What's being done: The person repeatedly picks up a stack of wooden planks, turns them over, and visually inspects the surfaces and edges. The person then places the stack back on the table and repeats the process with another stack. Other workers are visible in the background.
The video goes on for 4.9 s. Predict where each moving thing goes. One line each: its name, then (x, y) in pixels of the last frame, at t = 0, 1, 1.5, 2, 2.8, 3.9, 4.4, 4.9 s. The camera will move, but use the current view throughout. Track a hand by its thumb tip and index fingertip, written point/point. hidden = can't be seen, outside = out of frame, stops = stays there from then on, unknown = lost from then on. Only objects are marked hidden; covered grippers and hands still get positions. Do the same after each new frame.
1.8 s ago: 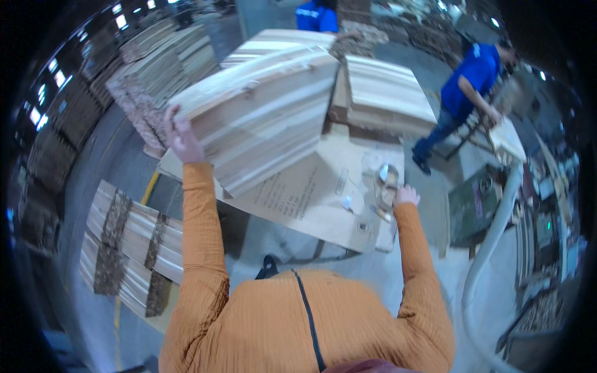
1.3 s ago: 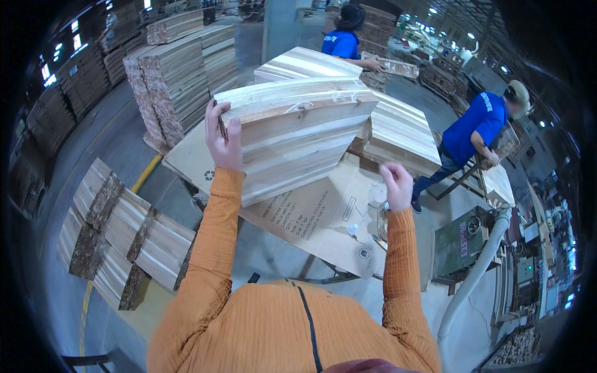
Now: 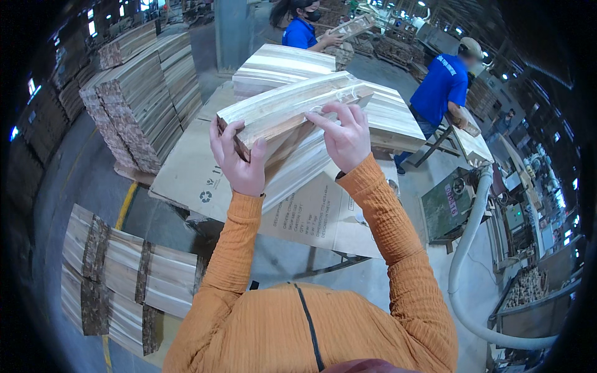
thick striped wooden panel: (291, 126) (302, 133) (310, 132) (307, 130) (298, 132) hidden (299, 134) (300, 134)
small white glue bottle: (361, 217) (361, 217) (364, 215) (377, 188) (366, 129) (365, 130) (368, 131) (371, 131)
left hand: (259, 138)/(240, 121) (257, 135)/(236, 119) (237, 139)/(226, 123) (250, 145)/(231, 125) (265, 145)/(243, 124) unknown
right hand: (338, 121)/(320, 110) (397, 187)/(392, 191) (357, 218)/(367, 211) (368, 195)/(368, 189) (365, 131)/(366, 130) stops

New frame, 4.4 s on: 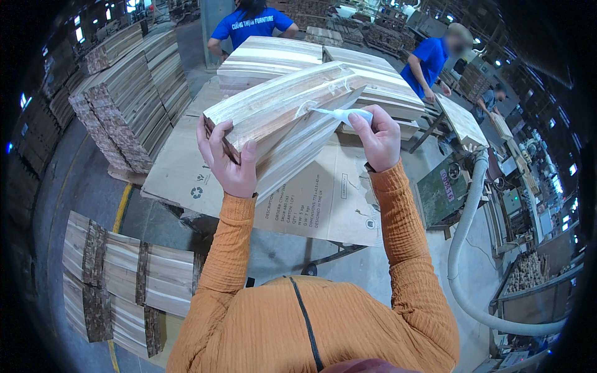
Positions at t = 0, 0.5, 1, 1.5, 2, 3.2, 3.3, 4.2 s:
thick striped wooden panel: (282, 124) (286, 125) (294, 125) (300, 130) (304, 123) (361, 163) (360, 171) (376, 181)
small white glue bottle: (353, 117) (355, 117) (365, 121) (389, 215) (386, 221) hidden hidden hidden
left hand: (253, 140)/(228, 121) (251, 141)/(228, 121) (251, 138)/(227, 120) (221, 126)/(209, 111) (216, 122)/(206, 108) (371, 244)/(370, 215) (374, 261)/(383, 220) (289, 206)/(285, 186)
right hand: (352, 116)/(353, 117) (354, 117)/(356, 117) (368, 122)/(366, 122) (387, 217)/(387, 217) (383, 225)/(388, 223) (354, 188)/(334, 181) (359, 199)/(341, 193) (400, 229)/(391, 230)

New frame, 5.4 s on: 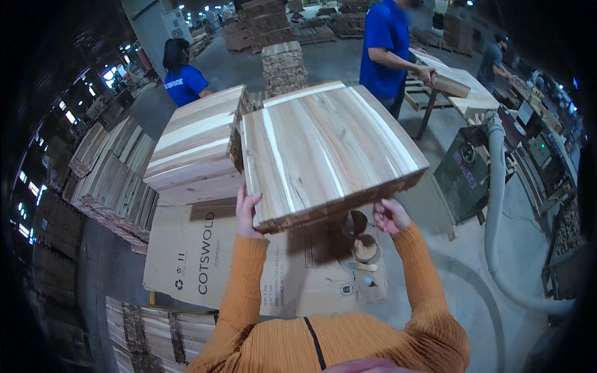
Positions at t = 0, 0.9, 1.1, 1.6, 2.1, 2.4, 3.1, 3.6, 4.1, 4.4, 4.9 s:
thick striped wooden panel: (328, 154) (323, 109) stops
small white glue bottle: (368, 282) (368, 282) (369, 278) (383, 309) (350, 307) (345, 306) (341, 332) (374, 306) (381, 273) (382, 275) (376, 281)
left hand: (257, 196)/(251, 177) (322, 260)/(323, 254) (344, 278)/(347, 264) (342, 313)/(353, 296) (337, 296)/(347, 285) (337, 303)/(349, 291) (332, 302)/(348, 293) (302, 315)/(318, 306) (276, 266)/(278, 254) (212, 231)/(217, 226) (149, 164)/(162, 171)
right hand: (382, 197)/(381, 210) (401, 288)/(403, 282) (369, 284)/(375, 274) (377, 309)/(378, 304) (349, 305)/(345, 303) (346, 299)/(343, 300) (347, 319)/(339, 322) (370, 304)/(373, 294) (376, 273)/(386, 259) (376, 276)/(392, 260) (335, 278)/(341, 266)

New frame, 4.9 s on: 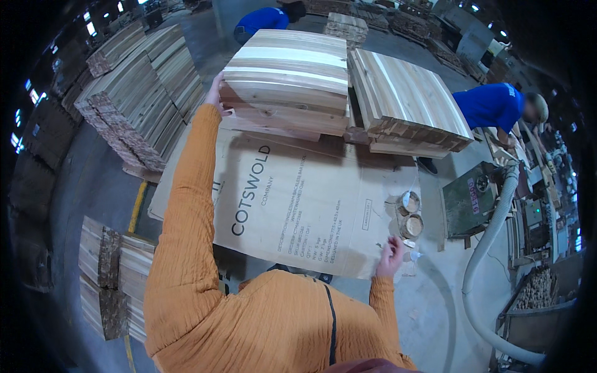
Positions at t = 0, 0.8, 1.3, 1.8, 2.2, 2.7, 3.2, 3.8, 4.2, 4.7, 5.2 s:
thick striped wooden panel: (285, 70) (257, 106) (242, 204) (319, 271) (325, 222) (381, 248) (361, 225) (350, 219) (346, 218) (341, 219) (348, 224)
left hand: (223, 72)/(223, 87) (176, 145)/(185, 142) (172, 292)/(174, 274) (242, 350)/(230, 322) (288, 299)/(217, 291) (331, 301)/(280, 290) (281, 286)/(248, 242) (268, 269)/(240, 235) (269, 270)/(240, 236) (279, 272)/(251, 242) (294, 282)/(264, 256)
right hand: (387, 245)/(395, 236) (335, 109)/(320, 115) (312, 209)/(304, 189) (395, 233)/(375, 233) (417, 182)/(402, 178) (413, 220)/(412, 215) (413, 216)/(414, 211) (399, 167)/(398, 162) (409, 183)/(401, 170) (413, 191)/(403, 178) (415, 207)/(409, 189)

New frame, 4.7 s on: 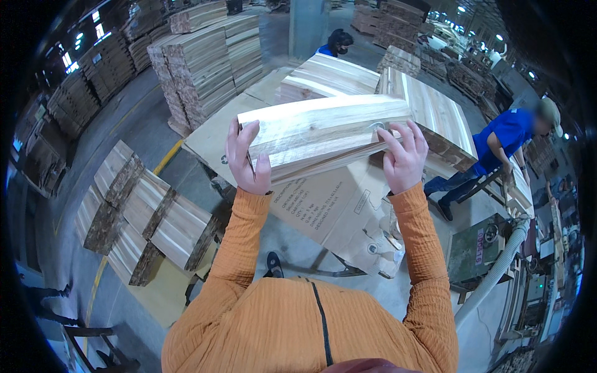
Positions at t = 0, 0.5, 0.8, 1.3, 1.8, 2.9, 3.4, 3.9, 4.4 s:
thick striped wooden panel: (322, 133) (326, 142) (330, 152) (333, 167) (335, 170) (332, 128) (321, 124) (320, 128) (317, 128)
left hand: (265, 154)/(257, 125) (272, 166)/(260, 136) (277, 181)/(265, 147) (284, 200)/(271, 165) (284, 199)/(272, 164) (273, 144)/(260, 118) (272, 133)/(258, 110) (281, 137)/(263, 114) (282, 139)/(264, 115)
right hand: (394, 154)/(383, 133) (394, 168)/(386, 143) (394, 181)/(386, 159) (352, 187)/(333, 172) (351, 188)/(341, 180) (403, 226)/(405, 225) (408, 182)/(409, 184) (320, 113)/(321, 111) (329, 131)/(319, 115)

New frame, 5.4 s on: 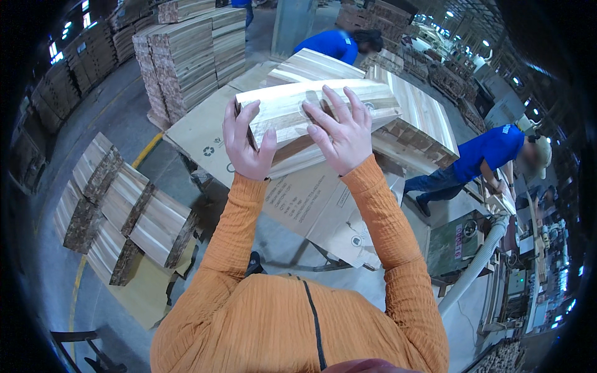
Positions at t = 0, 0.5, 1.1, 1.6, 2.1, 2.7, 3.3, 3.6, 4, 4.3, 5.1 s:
small white glue bottle: hidden hidden hidden hidden (376, 251) (403, 203) (356, 90) (355, 95) stops
right hand: (311, 130)/(310, 108) (313, 128)/(315, 106) (313, 126)/(317, 105) (411, 174)/(404, 174) (375, 258)/(387, 251) (397, 204)/(399, 202) (359, 83)/(358, 86) (357, 84)/(359, 91) stops

